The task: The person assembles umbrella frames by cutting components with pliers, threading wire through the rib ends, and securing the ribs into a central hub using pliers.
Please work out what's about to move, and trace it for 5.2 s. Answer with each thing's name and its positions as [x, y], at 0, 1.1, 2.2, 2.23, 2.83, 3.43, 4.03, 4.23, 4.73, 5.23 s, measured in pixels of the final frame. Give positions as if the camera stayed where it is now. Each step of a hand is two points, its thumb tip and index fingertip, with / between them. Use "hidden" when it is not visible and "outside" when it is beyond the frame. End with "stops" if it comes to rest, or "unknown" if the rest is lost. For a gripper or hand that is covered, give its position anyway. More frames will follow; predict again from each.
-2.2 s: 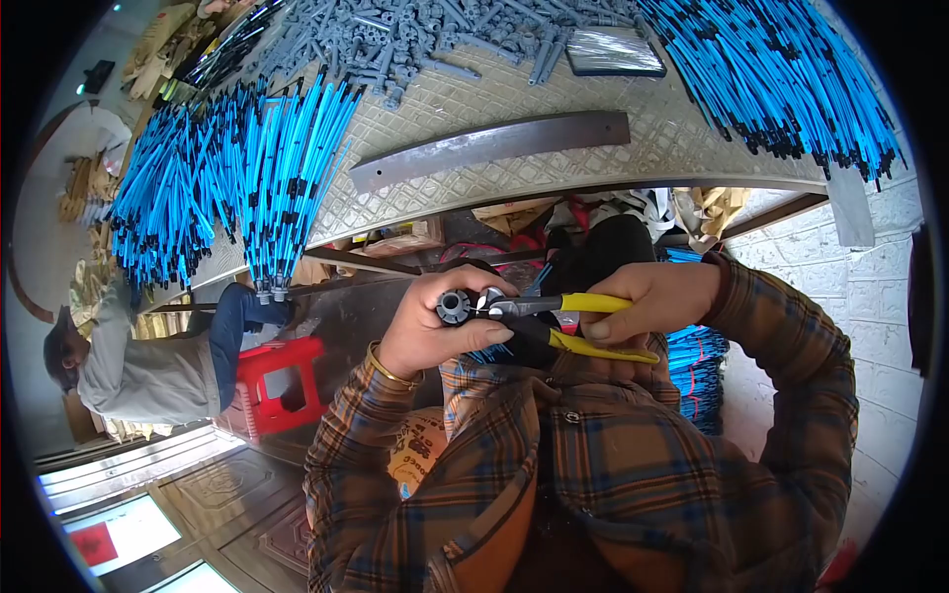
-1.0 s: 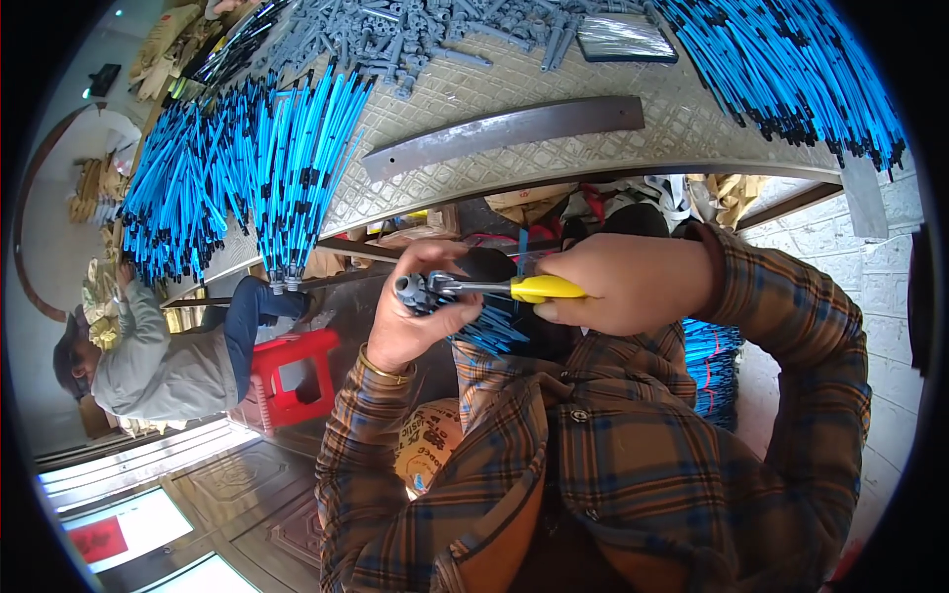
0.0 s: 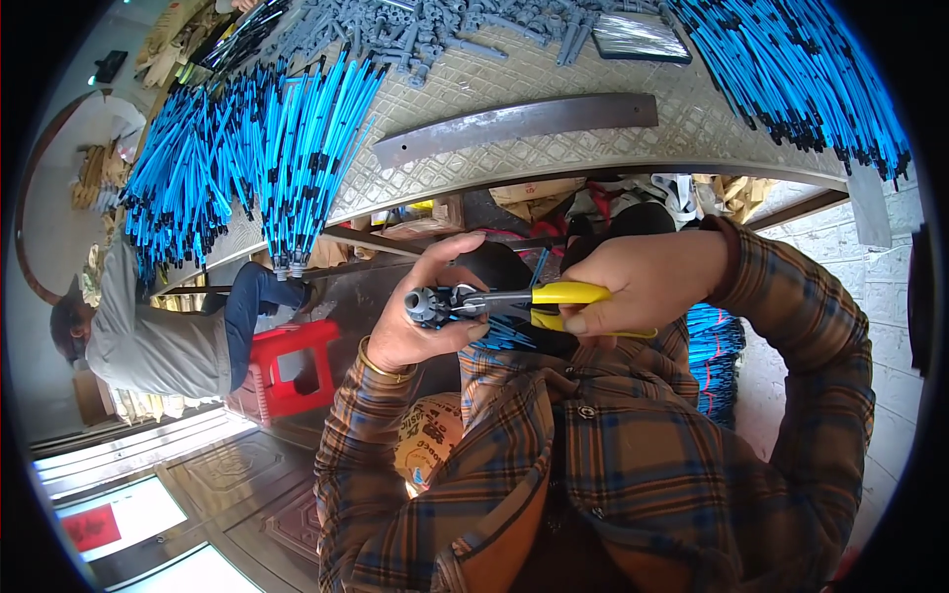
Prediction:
yellow-handled pliers: [540, 304] [519, 307] [551, 288] [550, 291] [562, 297] [593, 308] [591, 312] [571, 260] [589, 313] [580, 301]
left hand: [481, 334]/[477, 237] [479, 319]/[469, 246] [492, 321]/[493, 275] [493, 321]/[491, 274] [511, 310]/[502, 275] [522, 303]/[513, 266] [528, 316]/[523, 274] [515, 291]/[504, 254] [537, 308]/[530, 268] [515, 324]/[516, 261]
right hand: [572, 332]/[581, 326] [525, 337]/[533, 346] [573, 316]/[589, 302] [573, 317]/[590, 315] [591, 343]/[554, 307] [601, 336]/[582, 315] [617, 341]/[583, 326] [597, 311]/[573, 280] [612, 329]/[573, 354] [602, 321]/[588, 318]

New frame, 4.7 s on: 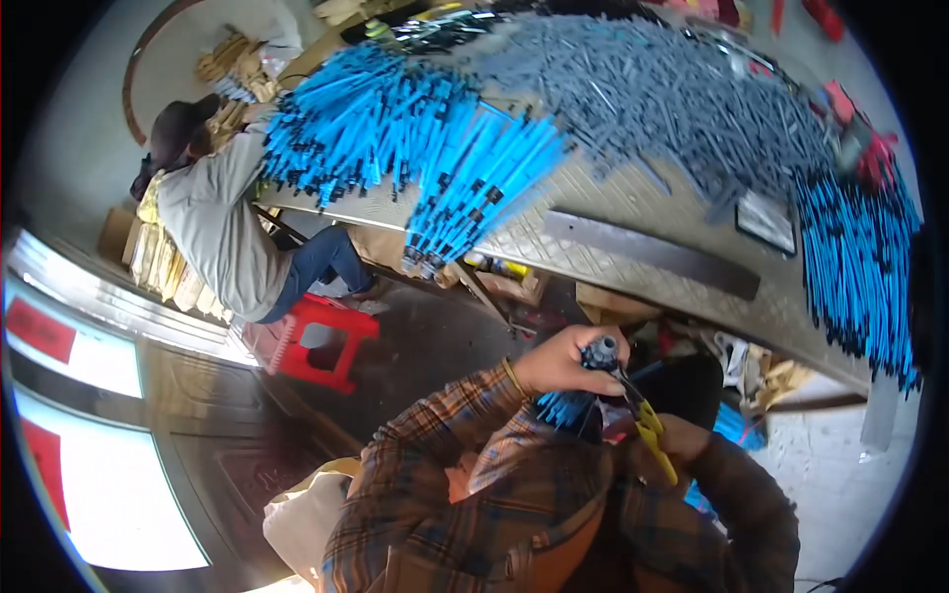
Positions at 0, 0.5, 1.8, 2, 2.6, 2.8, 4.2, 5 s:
yellow-handled pliers: [645, 418] [641, 406] [628, 406] [635, 413] [618, 425] [625, 418] [643, 411] [631, 413]
left hand: [615, 398]/[623, 366] [598, 403]/[618, 356] [601, 391]/[603, 365] [600, 392]/[603, 367] [571, 414]/[602, 377] [573, 412]/[605, 377] [581, 422]/[600, 392] [578, 413]/[592, 391]
right hand: [660, 436]/[616, 446] [653, 428]/[638, 423] [630, 432]/[634, 405] [635, 435]/[637, 408] [627, 447]/[608, 452] [645, 435]/[632, 451] [659, 431]/[652, 437] [642, 436]/[627, 439]

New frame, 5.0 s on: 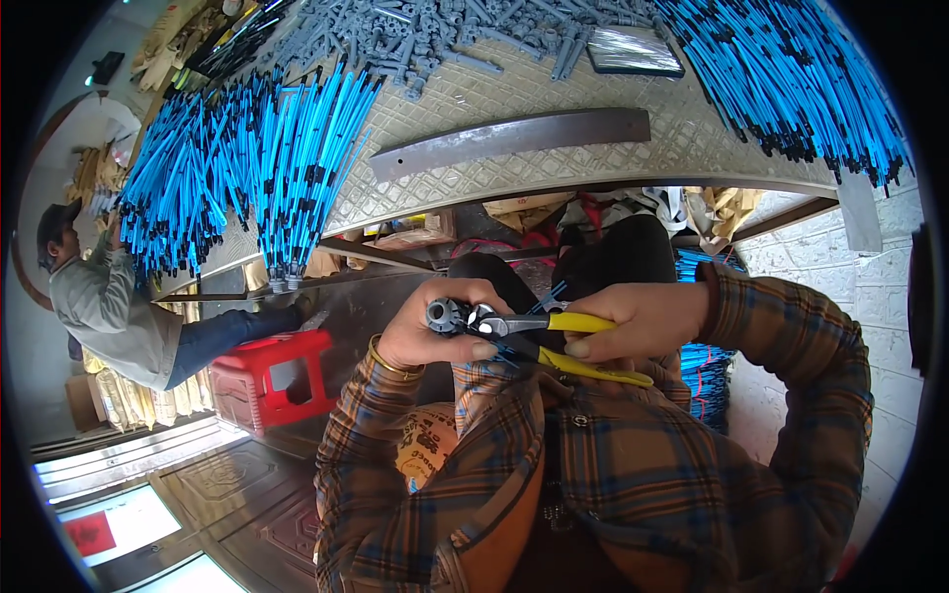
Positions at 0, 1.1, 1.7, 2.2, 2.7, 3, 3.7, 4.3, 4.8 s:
yellow-handled pliers: [546, 337] [547, 282] [714, 126] stops
bundle of blue umbrella ribs: [483, 332] [486, 309] [411, 315] [490, 331] [480, 341] [510, 353] [475, 371] [495, 403] [497, 405]
left hand: [490, 358]/[501, 325] [507, 289]/[501, 259] [248, 274]/[265, 227] [355, 273]/[377, 269] [395, 280]/[411, 271] [437, 338]/[463, 331] [449, 360]/[467, 364] [472, 383]/[495, 374] [477, 418]/[505, 397]
right hand: [574, 355]/[567, 359] [571, 320]/[580, 289] [680, 196]/[683, 131] [503, 367]/[451, 289] [499, 364]/[465, 307] [555, 374]/[521, 355] [536, 356]/[474, 310] [516, 406]/[488, 365] [523, 410]/[499, 389]

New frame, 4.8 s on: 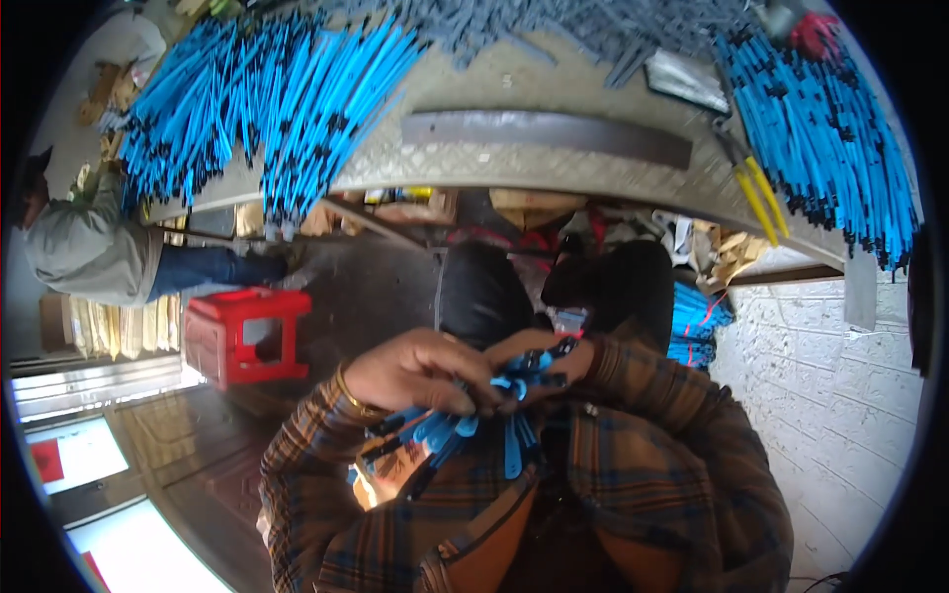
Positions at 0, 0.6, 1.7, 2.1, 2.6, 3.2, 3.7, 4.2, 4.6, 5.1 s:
bundle of blue umbrella ribs: [482, 403] [506, 354] [507, 381] [492, 385] [491, 385] [488, 401] [497, 395] [502, 403] [504, 408] [496, 427]
gray notched plastic hub: hidden hidden [480, 257] [480, 347] [484, 364] [477, 386] [477, 378] [484, 386] [489, 397] [492, 419]
left hand: [462, 415]/[494, 398] [485, 293]/[504, 275] [474, 278]/[492, 247] [477, 359]/[496, 335] [468, 376]/[488, 357] [459, 410]/[485, 368] [481, 398]/[488, 359] [482, 408]/[490, 367] [485, 426]/[491, 383] [472, 447]/[486, 363]
right hand: [505, 413]/[483, 387] [510, 375]/[483, 351] [520, 392]/[519, 382] [502, 392]/[481, 364] [500, 393]/[478, 365] [498, 397]/[482, 372] [496, 394]/[481, 370] [515, 371]/[481, 366] [510, 395]/[492, 384] [506, 407]/[488, 394]

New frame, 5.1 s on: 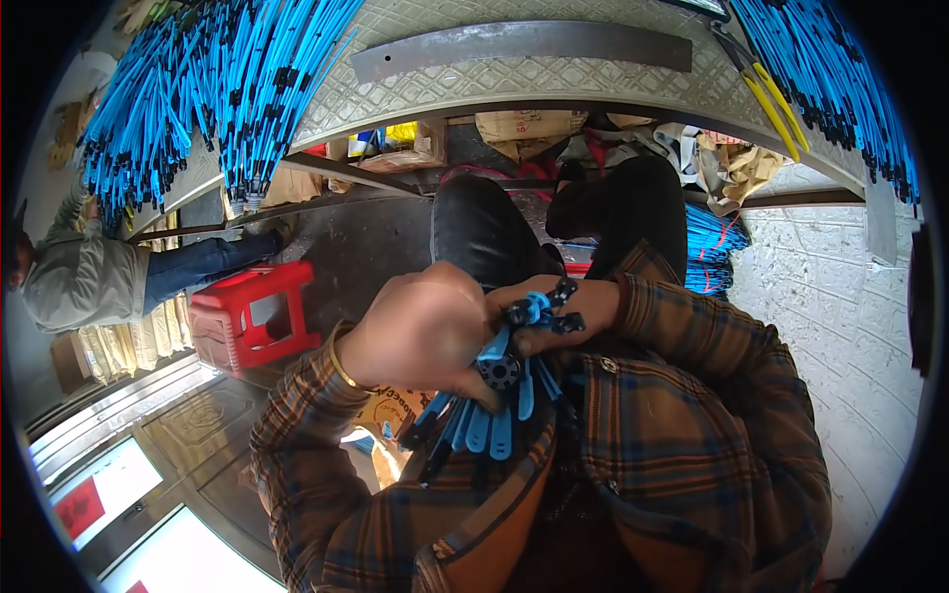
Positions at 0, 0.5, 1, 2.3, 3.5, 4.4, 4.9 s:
yellow-handled pliers: [756, 80] [756, 80] [756, 80] [756, 80] [642, 232] [587, 231] [577, 239]
bundle of blue umbrella ribs: [504, 380] [515, 387] [514, 244] [480, 244] [496, 240] [491, 251] [484, 271]
gray notched plastic hub: [500, 371] [519, 384] [513, 244] [465, 245] [486, 250] [484, 262] [473, 276]
left hand: [479, 405]/[481, 308] [500, 395]/[539, 241] [342, 232]/[283, 162] [493, 246]/[485, 225] [518, 264]/[511, 238] [508, 273]/[493, 240] [508, 290]/[492, 267]
right hand: [515, 354]/[494, 341] [528, 365]/[497, 347] [513, 271]/[493, 240] [511, 320]/[489, 235] [672, 262]/[662, 237] [641, 234]/[612, 214] [622, 244]/[591, 236]

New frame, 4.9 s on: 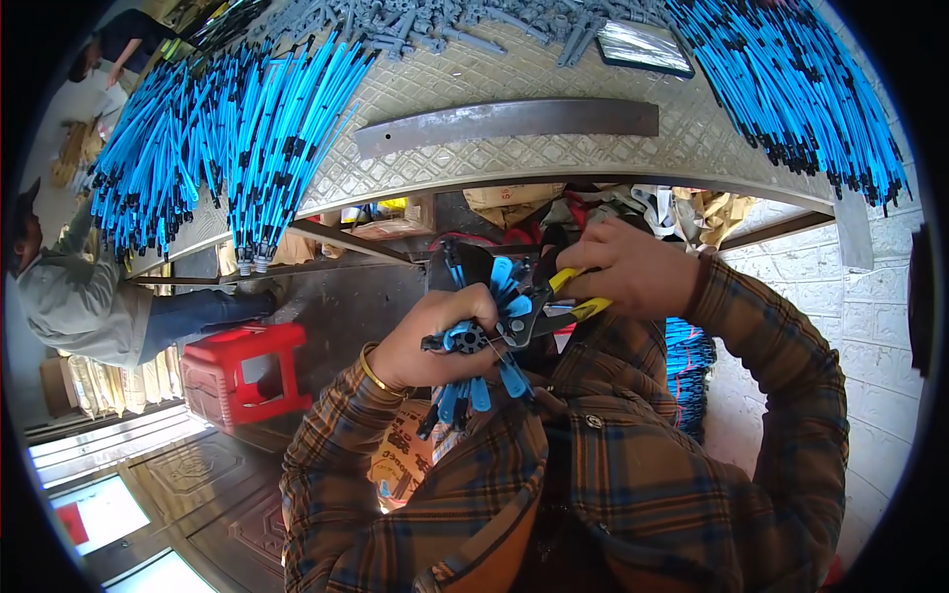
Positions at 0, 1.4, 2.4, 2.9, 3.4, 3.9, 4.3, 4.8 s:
yellow-handled pliers: [560, 301] [556, 318] [554, 350] [544, 332] [552, 346] [560, 341] [548, 354] [575, 321]
bundle of blue umbrella ribs: [477, 335] [462, 296] [475, 304] [463, 302] [475, 313] [481, 322] [479, 325] [489, 311]
gray notched plastic hub: [467, 339] [449, 311] [461, 308] [450, 305] [465, 314] [469, 324] [468, 330] [474, 312]
left hand: [499, 351]/[484, 331] [491, 343]/[491, 302] [494, 348]/[502, 303] [483, 345]/[490, 301] [487, 359]/[510, 303] [498, 369]/[516, 311] [492, 373]/[513, 318] [507, 349]/[517, 301]
right hand: [602, 302]/[573, 298] [595, 369]/[557, 308] [598, 368]/[546, 354] [591, 385]/[552, 338] [590, 350]/[571, 374] [596, 350]/[590, 369] [569, 366]/[569, 385] [598, 340]/[592, 340]

